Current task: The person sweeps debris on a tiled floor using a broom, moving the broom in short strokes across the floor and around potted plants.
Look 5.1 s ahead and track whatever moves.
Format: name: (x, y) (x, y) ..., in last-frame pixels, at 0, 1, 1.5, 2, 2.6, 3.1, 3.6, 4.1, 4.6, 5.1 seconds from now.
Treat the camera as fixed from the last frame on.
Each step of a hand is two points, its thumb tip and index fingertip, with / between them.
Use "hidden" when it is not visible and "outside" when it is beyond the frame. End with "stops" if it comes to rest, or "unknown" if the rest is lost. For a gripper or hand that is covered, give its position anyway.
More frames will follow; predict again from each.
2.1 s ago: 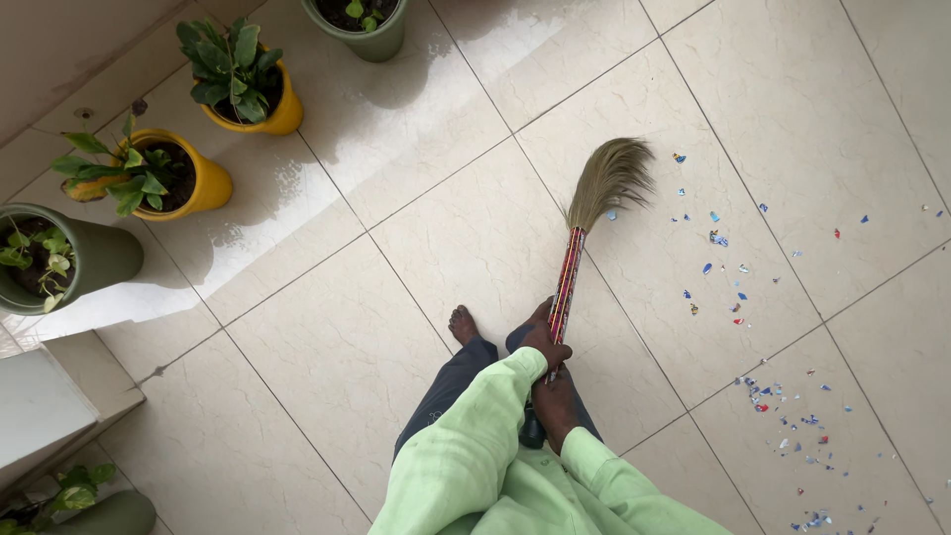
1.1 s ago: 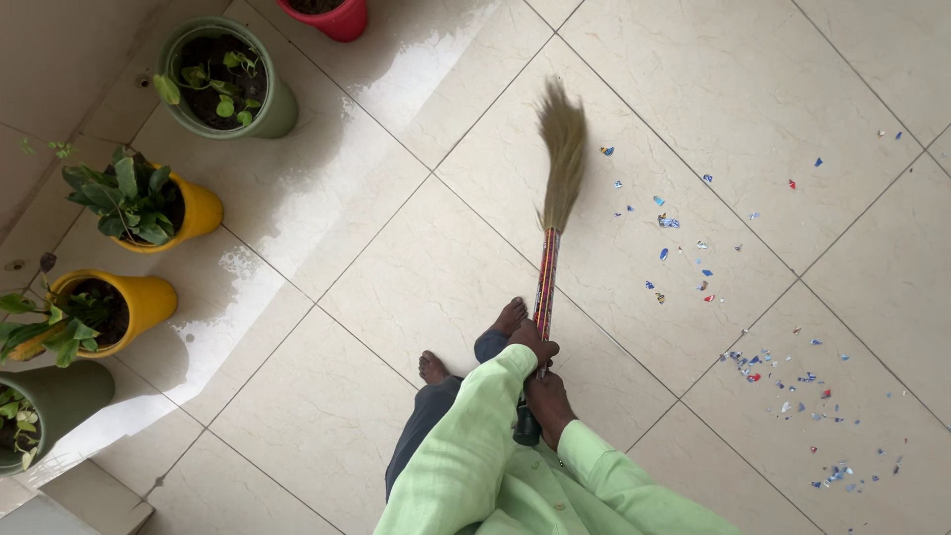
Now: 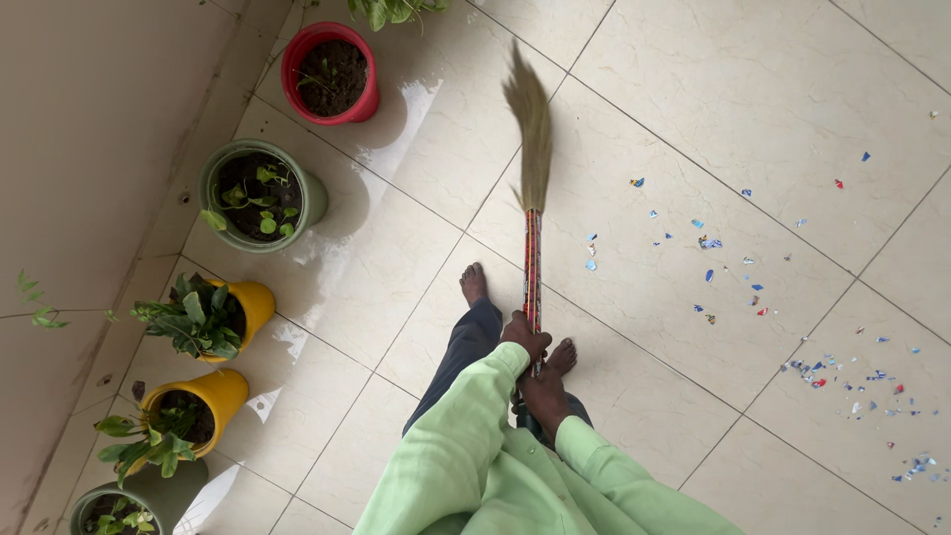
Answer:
grass broom with red patterned handle: (532, 230) (625, 287) (586, 264) (694, 304) (584, 302) (715, 387) (653, 263) (720, 281) (629, 129) (708, 193)
left hand: (544, 334)/(525, 326) (603, 386)/(583, 361) (590, 366)/(570, 358) (650, 391)/(631, 372) (593, 398)/(572, 391) (677, 487)/(656, 466) (625, 360)/(606, 349) (657, 370)/(639, 350) (623, 251)/(603, 243) (675, 300)/(652, 272)
right hand: (515, 369)/(514, 378) (585, 409)/(574, 422) (586, 420)/(586, 423) (640, 417)/(635, 427) (606, 457)/(602, 452) (663, 516)/(660, 525) (633, 411)/(633, 414) (643, 372)/(628, 385) (619, 283)/(620, 285) (680, 311)/(674, 318)

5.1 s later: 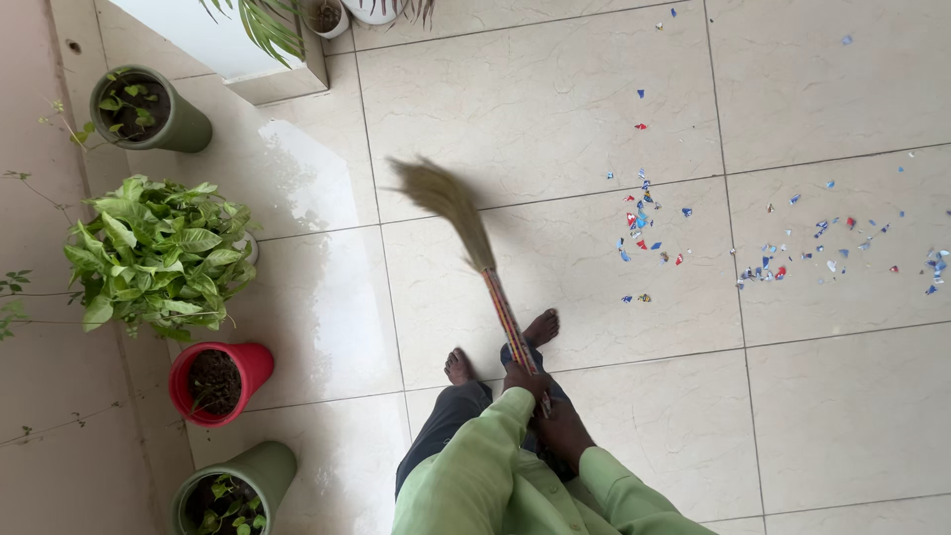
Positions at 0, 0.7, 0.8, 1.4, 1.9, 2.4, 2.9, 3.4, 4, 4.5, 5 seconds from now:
grass broom with red patterned handle: (495, 287) (438, 246) (434, 273) (563, 173) (483, 165) (556, 52) (530, 136) (642, 247) (553, 321) (562, 111) (586, 249)
left hand: (547, 375)/(516, 363) (512, 314)/(506, 322) (508, 325)/(504, 336) (577, 287)/(559, 280) (526, 261)/(508, 259) (541, 182)/(529, 174) (510, 232)/(496, 223) (520, 313)/(529, 289) (453, 335)/(476, 309) (478, 191)/(476, 179) (470, 281)/(482, 264)
right hand: (527, 414)/(532, 418) (523, 360)/(526, 355) (524, 366)/(528, 363) (554, 312)/(555, 323) (517, 278)/(527, 285) (515, 172)/(519, 182) (479, 234)/(482, 248) (479, 300)/(474, 306) (437, 310)/(425, 307) (440, 177)/(444, 187) (437, 253)/(433, 258)

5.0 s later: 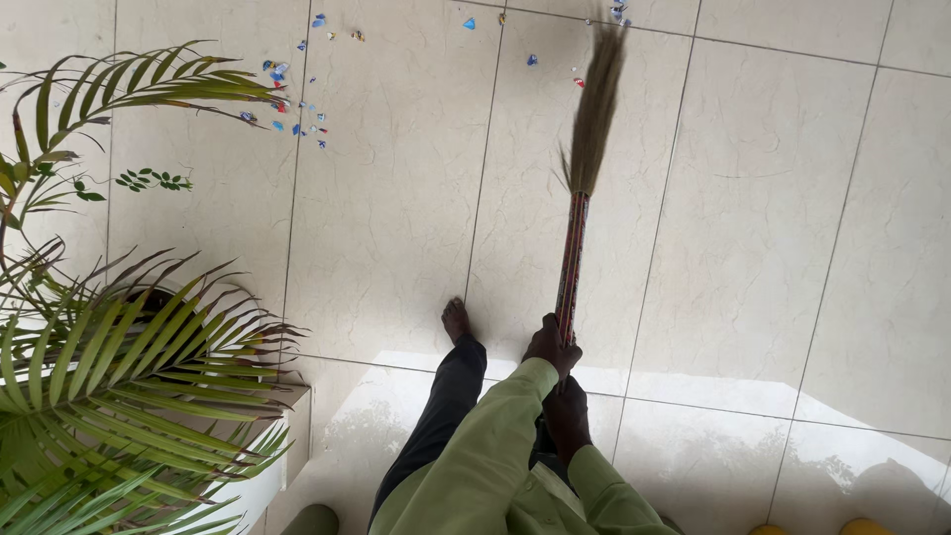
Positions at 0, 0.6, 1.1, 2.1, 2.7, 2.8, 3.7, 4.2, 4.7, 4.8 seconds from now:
grass broom with red patterned handle: (576, 215) (406, 191) (589, 184) (606, 118) (578, 140) (531, 123) (629, 97) (477, 21) (705, 38) (714, 44)
left hand: (577, 347)/(559, 326) (468, 289)/(453, 286) (574, 316)/(557, 295) (626, 260)/(605, 248) (593, 250)/(574, 243) (563, 231)/(545, 228) (616, 204)/(595, 198) (540, 139)/(528, 145) (669, 166)/(647, 155) (677, 162)/(652, 152)
right hand: (542, 376)/(542, 377) (455, 341)/(462, 338) (543, 336)/(535, 344) (602, 289)/(599, 299) (575, 263)/(571, 276) (554, 248)/(556, 260) (583, 210)/(574, 222) (524, 157)/(542, 166) (638, 166)/(627, 183) (654, 159)/(642, 173)

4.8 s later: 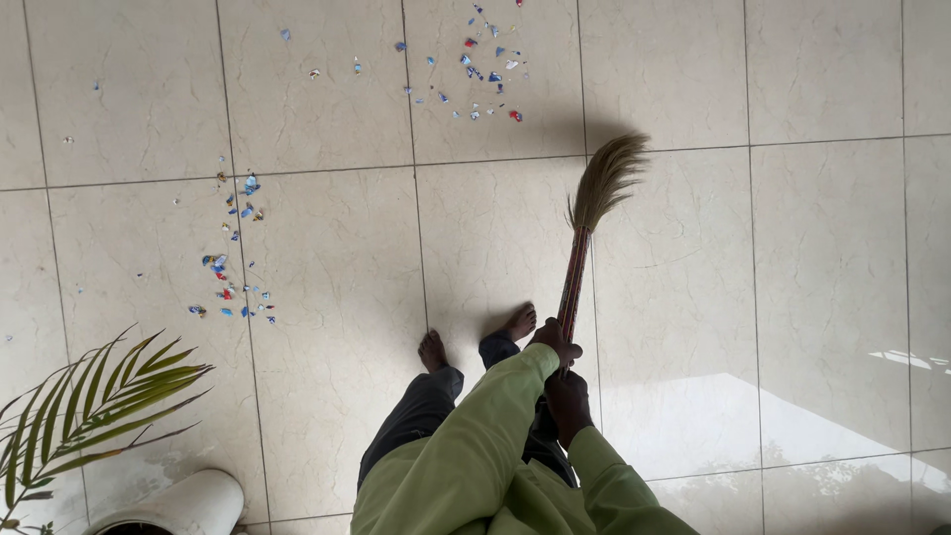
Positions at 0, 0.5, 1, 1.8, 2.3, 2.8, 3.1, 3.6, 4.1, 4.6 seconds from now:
grass broom with red patterned handle: (576, 250) (446, 217) (597, 155) (397, 106) (570, 83) (419, 93) (456, 46) (644, 6) outside outside
left hand: (572, 348)/(552, 333) (515, 286)/(503, 291) (621, 275)/(599, 261) (479, 189)/(462, 193) (586, 196)/(566, 190) (489, 175)/(477, 180) (532, 149)/(509, 151) (650, 120)/(619, 115) (562, 46)/(560, 60) outside/(647, 0)
right hand: (546, 371)/(541, 379) (512, 325)/(518, 325) (598, 302)/(599, 315) (473, 216)/(488, 218) (557, 216)/(554, 228) (478, 189)/(491, 195) (517, 181)/(525, 185) (626, 111)/(620, 127) (562, 57)/(569, 66) outside/(666, 10)

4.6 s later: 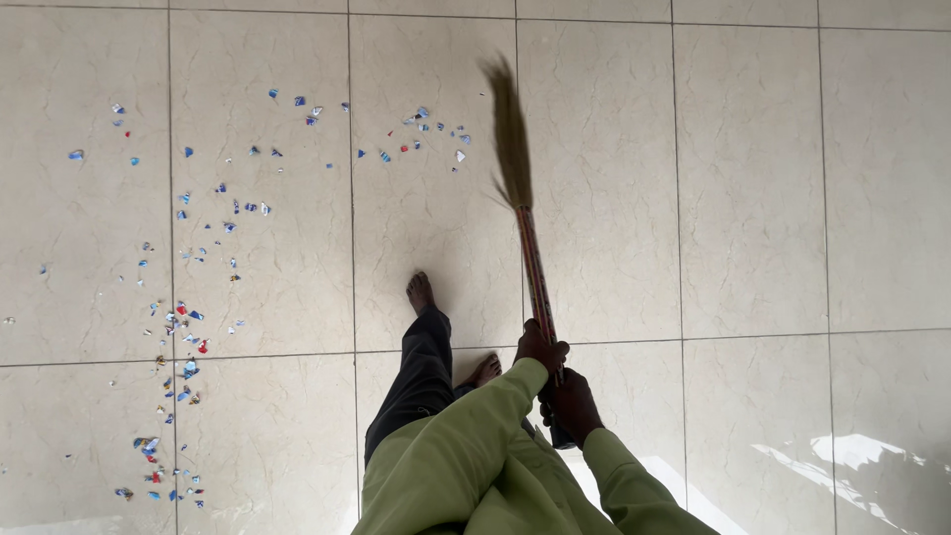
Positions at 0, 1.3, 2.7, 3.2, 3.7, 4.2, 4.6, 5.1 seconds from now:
grass broom with red patterned handle: (528, 230) (501, 124) (526, 18) (339, 18) outside outside outside outside
left hand: (564, 346)/(543, 333) (529, 240)/(510, 229) (570, 113)/(550, 115) (411, 81)/(402, 95) (432, 16)/(413, 27) (477, 10)/(459, 15) outside/(442, 11) outside
right hand: (540, 381)/(543, 390) (500, 268)/(504, 278) (544, 136)/(548, 146) (395, 84)/(407, 89) (411, 23)/(423, 33) (459, 10)/(466, 26) outside outside

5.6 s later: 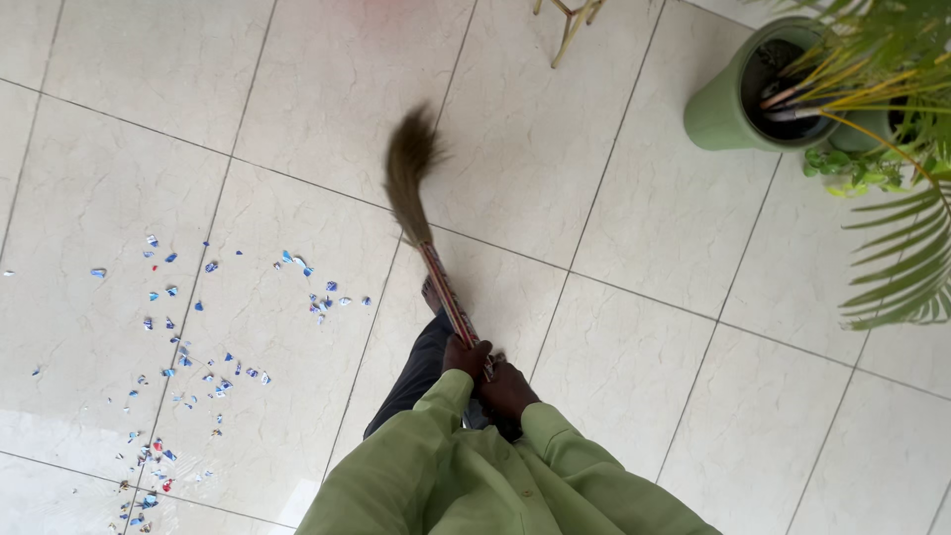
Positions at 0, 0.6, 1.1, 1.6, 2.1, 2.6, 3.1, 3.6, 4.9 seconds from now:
grass broom with red patterned handle: (432, 262) (532, 153) (454, 154) (532, 41) (459, 140) (411, 146) (389, 228) (285, 226) outside
left hand: (490, 341)/(475, 340) (563, 272)/(540, 260) (526, 225)/(502, 236) (615, 149)/(582, 153) (537, 187)/(524, 206) (542, 201)/(509, 212) (495, 232)/(486, 247) (423, 195)/(414, 215) (146, 162)/(166, 175)
right hand: (470, 385)/(482, 392) (533, 300)/(537, 313) (523, 251)/(529, 254) (603, 178)/(613, 186) (531, 209)/(545, 216) (540, 249)/(556, 248) (499, 282)/(521, 278) (451, 246)/(457, 222) (170, 204)/(188, 196)

